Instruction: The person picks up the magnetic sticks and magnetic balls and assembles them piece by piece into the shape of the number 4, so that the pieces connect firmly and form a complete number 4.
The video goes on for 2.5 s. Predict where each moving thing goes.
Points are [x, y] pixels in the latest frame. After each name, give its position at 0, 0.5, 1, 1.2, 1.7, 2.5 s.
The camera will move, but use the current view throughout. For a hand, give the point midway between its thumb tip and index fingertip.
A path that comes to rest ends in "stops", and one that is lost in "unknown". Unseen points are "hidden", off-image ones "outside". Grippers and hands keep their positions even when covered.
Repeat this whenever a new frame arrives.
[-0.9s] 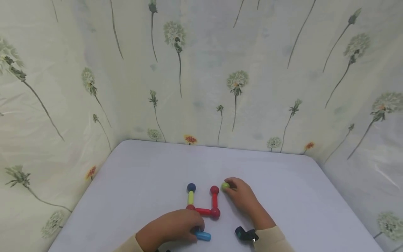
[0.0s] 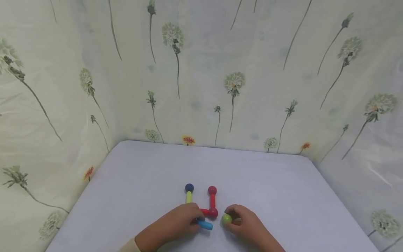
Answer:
light blue magnetic stick: [205, 225] [207, 222] [211, 223] [218, 225] [222, 223] [216, 225]
lime green magnetic ball: [227, 219] [220, 223] [224, 228] [229, 236] [226, 236] [218, 240]
left hand: [211, 224] [211, 221] [209, 212] [203, 207] stops
right hand: [231, 215] [224, 218] [230, 224] [233, 231] [231, 234] [222, 235]

